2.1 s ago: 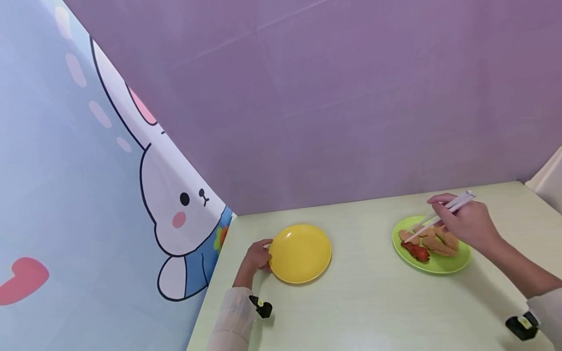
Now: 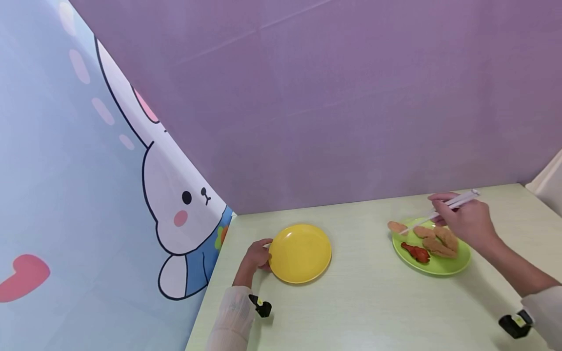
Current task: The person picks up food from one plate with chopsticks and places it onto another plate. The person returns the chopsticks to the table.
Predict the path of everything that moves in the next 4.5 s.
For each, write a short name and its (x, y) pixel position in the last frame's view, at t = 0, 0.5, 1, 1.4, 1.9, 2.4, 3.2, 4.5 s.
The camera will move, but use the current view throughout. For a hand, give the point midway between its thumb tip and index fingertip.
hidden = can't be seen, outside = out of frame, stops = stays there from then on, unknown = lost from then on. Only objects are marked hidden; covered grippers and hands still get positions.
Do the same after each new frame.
pair of white chopsticks: (438, 212) (421, 212) (397, 214) (381, 216) (364, 218) (352, 223) (344, 232) (374, 222)
small chicken nugget: (398, 227) (380, 228) (359, 230) (343, 232) (329, 234) (319, 239) (317, 250) (317, 252)
right hand: (431, 202) (412, 203) (387, 205) (370, 207) (356, 209) (343, 215) (337, 224) (370, 212)

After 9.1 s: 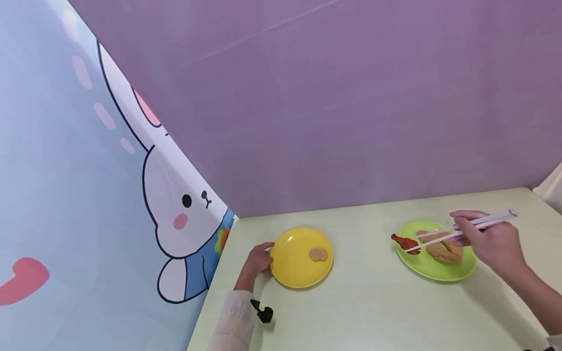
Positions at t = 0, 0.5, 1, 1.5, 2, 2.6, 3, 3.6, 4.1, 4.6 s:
pair of white chopsticks: (459, 231) (437, 227) (413, 227) (399, 228) (380, 231) (360, 235) (349, 242) (344, 247) (343, 248) (348, 247)
red-brown chicken drumstick: (407, 244) (388, 241) (368, 243) (355, 244) (340, 248) (323, 252) (315, 259) (313, 265) stops
right hand: (453, 219) (431, 217) (407, 217) (392, 217) (375, 220) (357, 223) (344, 231) (339, 237) (336, 239) (342, 235)

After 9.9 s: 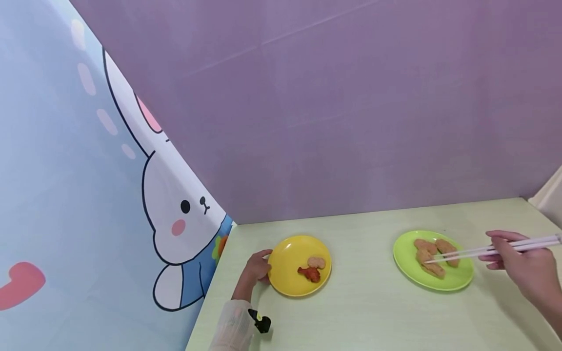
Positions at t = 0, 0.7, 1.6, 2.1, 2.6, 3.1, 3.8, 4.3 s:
pair of white chopsticks: (492, 250) (489, 252) (480, 254) (483, 253) (481, 250) (463, 245) (433, 242) (411, 242)
long breaded chicken wing: (429, 263) (431, 262) (423, 261) (420, 259) (415, 252) (402, 248) (378, 248) (358, 248)
right hand: (489, 236) (484, 238) (478, 241) (482, 240) (480, 237) (462, 234) (431, 231) (409, 229)

